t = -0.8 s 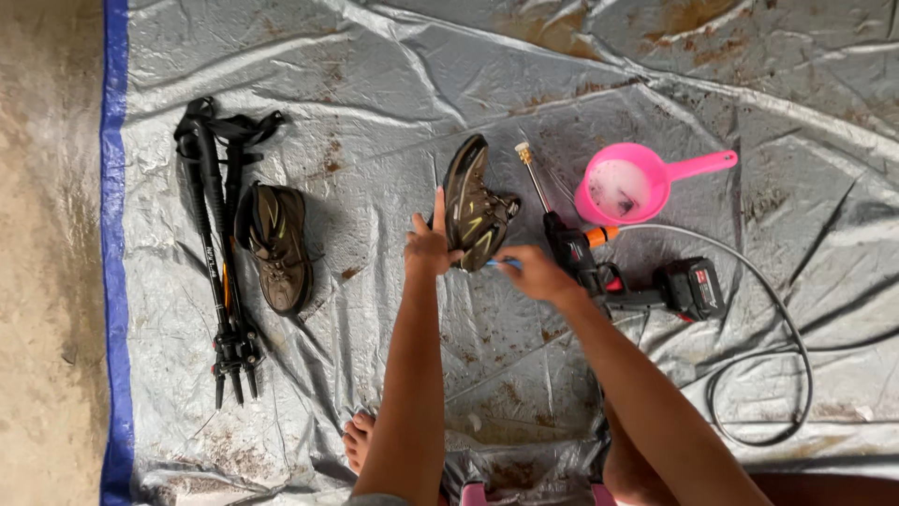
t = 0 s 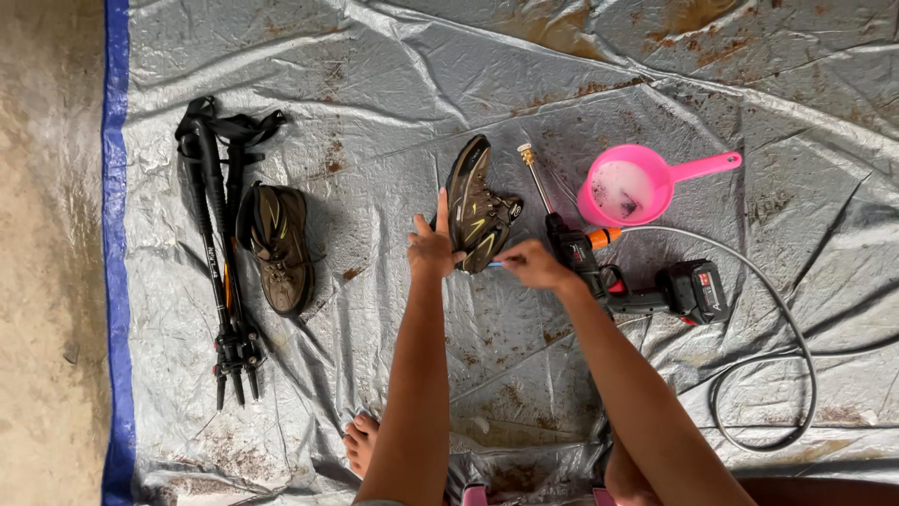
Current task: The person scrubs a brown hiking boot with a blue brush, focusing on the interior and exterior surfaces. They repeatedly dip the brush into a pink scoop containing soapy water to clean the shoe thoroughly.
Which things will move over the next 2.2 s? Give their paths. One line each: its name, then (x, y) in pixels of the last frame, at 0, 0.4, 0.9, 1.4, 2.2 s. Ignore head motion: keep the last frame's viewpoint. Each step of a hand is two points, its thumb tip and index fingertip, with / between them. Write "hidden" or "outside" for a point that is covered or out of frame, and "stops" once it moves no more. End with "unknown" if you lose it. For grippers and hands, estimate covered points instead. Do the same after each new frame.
blue brush: (501, 263) (500, 263) (495, 266) (502, 269) (514, 246)
right hand: (502, 268)/(493, 264) (501, 263)/(493, 257) (496, 266)/(489, 258) (513, 274)/(506, 269) (510, 254)/(509, 256)

